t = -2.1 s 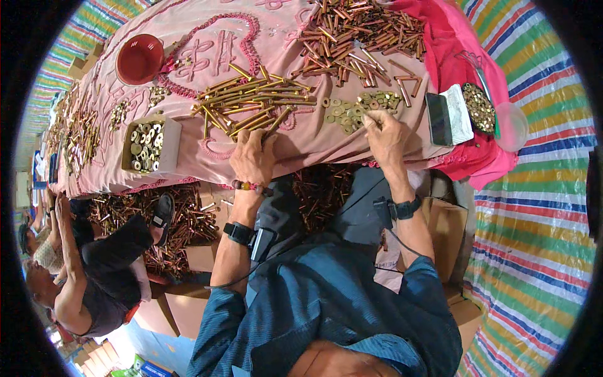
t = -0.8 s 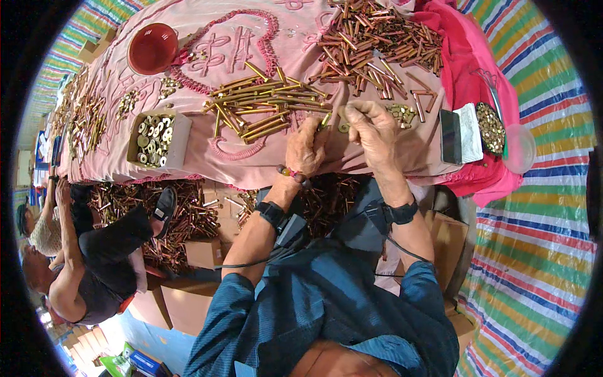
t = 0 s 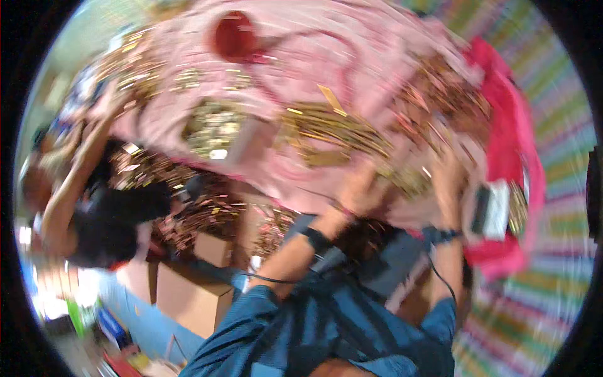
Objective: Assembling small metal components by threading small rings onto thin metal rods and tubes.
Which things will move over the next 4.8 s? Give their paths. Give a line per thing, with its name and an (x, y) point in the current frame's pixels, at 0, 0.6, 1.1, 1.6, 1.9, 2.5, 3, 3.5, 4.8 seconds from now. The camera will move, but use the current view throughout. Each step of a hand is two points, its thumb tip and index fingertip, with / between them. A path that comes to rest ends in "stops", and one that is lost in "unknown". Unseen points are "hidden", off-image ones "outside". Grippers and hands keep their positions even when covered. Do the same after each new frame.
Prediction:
long brass bolt: (375, 177) (391, 168) (379, 169) (384, 176) (385, 177) (391, 177) (391, 170) (391, 173) (392, 176)
copper sleeve tube: hidden (441, 146) (433, 153) (422, 162) (404, 166) (431, 155) (402, 158) (397, 169) hidden
left hand: (387, 180)/(384, 165) (395, 178)/(394, 154) (385, 179)/(388, 164) (389, 180)/(391, 167) (390, 179)/(392, 166) (392, 182)/(394, 172) (394, 177)/(394, 162) stops
right hand: (436, 152)/(438, 149) (441, 156)/(443, 153) (421, 162)/(427, 155) (441, 158)/(442, 152) (419, 169)/(418, 164) (418, 164)/(446, 139) (403, 167)/(408, 144) (397, 172)/(399, 159) (394, 173)/(398, 165)

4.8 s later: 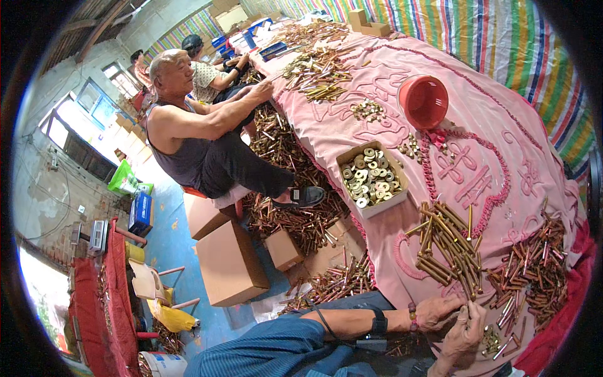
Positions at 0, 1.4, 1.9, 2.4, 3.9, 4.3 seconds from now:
long brass bolt: (460, 307) (457, 307) (458, 303) (460, 302) (448, 300) (450, 300)
left hand: (452, 317)/(466, 300) (448, 318)/(460, 304) (449, 318)/(460, 302) (453, 314)/(460, 301) (453, 303)/(453, 301) (455, 303)/(453, 301)
right hand: (464, 308)/(471, 304) (463, 306)/(468, 303) (463, 306)/(469, 302) (465, 304)/(471, 299) (497, 335)/(501, 333) (491, 335)/(494, 333)

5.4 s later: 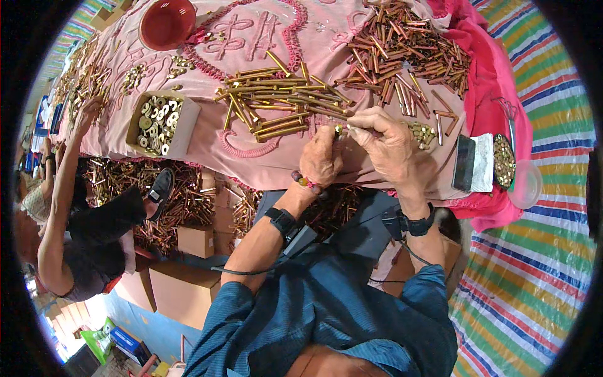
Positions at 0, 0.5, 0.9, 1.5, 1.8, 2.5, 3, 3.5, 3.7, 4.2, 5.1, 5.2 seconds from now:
long brass bolt: (335, 137) (339, 136) (352, 133) (354, 130) (351, 132) (353, 133) (350, 134) (353, 139) (347, 150) hidden hidden hidden
copper sleeve tube: (334, 140) hidden hidden hidden hidden hidden hidden hidden (350, 148) hidden hidden hidden
left hand: (340, 138)/(338, 133) (339, 150)/(337, 133) (352, 146)/(349, 129) (355, 149)/(352, 118) (355, 150)/(353, 121) (356, 151)/(352, 129) (351, 148)/(348, 130) (347, 146)/(348, 139) (339, 142)/(341, 143) (336, 134)/(334, 143) (336, 124)/(336, 126) (330, 124)/(330, 132)
right hand: (356, 129)/(351, 120) (347, 129)/(342, 122) (353, 132)/(356, 127) (357, 128)/(358, 121) (354, 129)/(358, 121) (346, 128)/(359, 121) (345, 127)/(358, 120) (353, 134)/(361, 130) (355, 134)/(365, 134) (361, 110)/(360, 108) (355, 144)/(357, 142) (366, 128)/(369, 125)

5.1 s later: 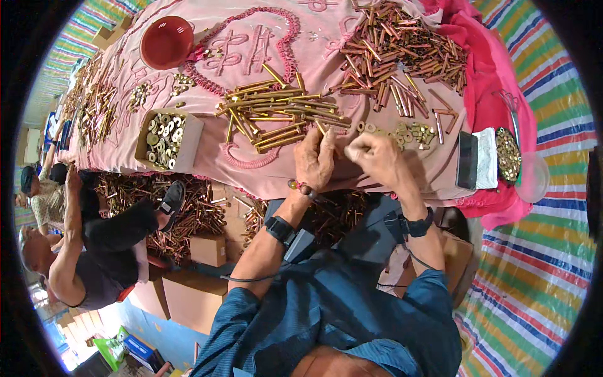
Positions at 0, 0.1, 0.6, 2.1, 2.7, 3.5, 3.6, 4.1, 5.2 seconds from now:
long brass bolt: (321, 129) (317, 129) (330, 138) (325, 138) (332, 138) (332, 139) (331, 139) (337, 139) (326, 140)
copper sleeve tube: (439, 127) (439, 127) (439, 127) (439, 127) (439, 127) (435, 119) (436, 124) (362, 113) (327, 147)
left hand: (332, 132)/(333, 135) (327, 133)/(328, 140) (337, 140)/(333, 143) stops
right hand: (353, 151)/(355, 148) (363, 134)/(367, 131) (363, 124)/(366, 127) (411, 130)/(411, 124) (395, 130)/(391, 123) (433, 119)/(441, 121) (435, 115)/(440, 118) (371, 106)/(379, 86) (421, 146)/(423, 141)

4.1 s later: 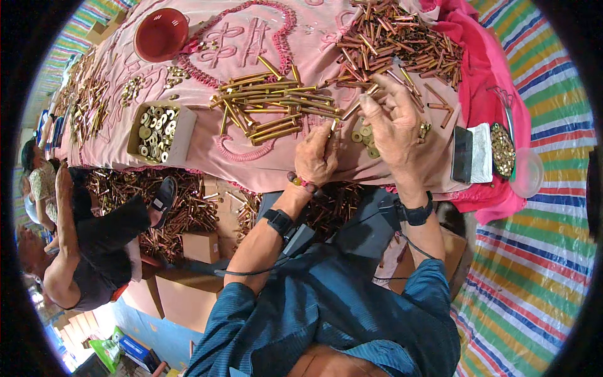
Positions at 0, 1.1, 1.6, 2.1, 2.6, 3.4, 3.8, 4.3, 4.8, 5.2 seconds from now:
long brass bolt: (332, 131) (320, 132) (320, 133) (321, 131) (330, 137) (331, 131) (334, 132) (337, 131) (342, 126) (345, 122)
copper sleeve tube: (358, 104) (324, 138) (326, 139) (327, 137) (325, 144) (327, 137) hidden hidden hidden hidden
small brass nut: hidden hidden hidden (406, 124) (399, 120) (337, 123) (334, 125) (336, 123) (339, 120) (344, 118)
left hand: (334, 137)/(335, 124) (331, 135)/(325, 122) (332, 133)/(327, 126) (331, 131)/(328, 126) (336, 136)/(331, 133) (334, 144)/(332, 124) (335, 150)/(335, 122) (339, 149)/(336, 127) (346, 144)/(342, 127) (348, 144)/(345, 124)
right hand: (367, 97)/(375, 78) (415, 138)/(418, 134) (403, 134)/(406, 127) (407, 124)/(410, 119) (404, 122)/(410, 118) (339, 126)/(334, 114) (341, 124)/(337, 114) (339, 128)/(338, 113) (339, 125)/(346, 112) (342, 119)/(347, 113)

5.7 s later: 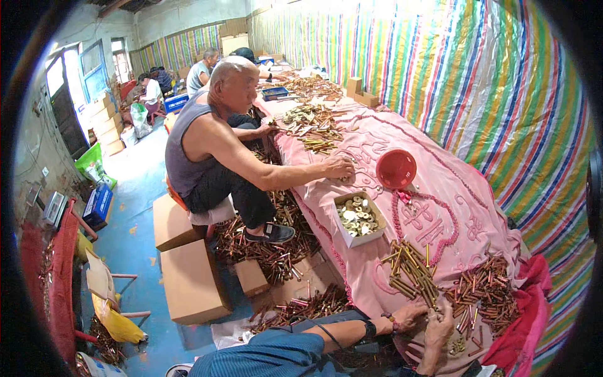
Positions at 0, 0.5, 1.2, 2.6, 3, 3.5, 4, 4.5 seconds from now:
long brass bolt: (429, 309) (428, 311) (401, 330) hidden hidden hidden hidden hidden
bunch of copper sleeve tubes: (468, 319) (468, 319) (468, 319) (468, 319) (467, 323) (458, 311) (452, 312) (452, 312)
left hand: (420, 321)/(431, 311) (418, 320)/(426, 312) (404, 335)/(404, 330) (419, 312)/(415, 313) (418, 314)/(414, 315) stops
right hand: (434, 308)/(440, 305) (430, 310)/(435, 311) (431, 317)/(429, 319) (471, 351)/(479, 345) (475, 323)/(483, 323) (456, 301)/(460, 307) (479, 326)/(486, 317) (476, 329)/(480, 324)

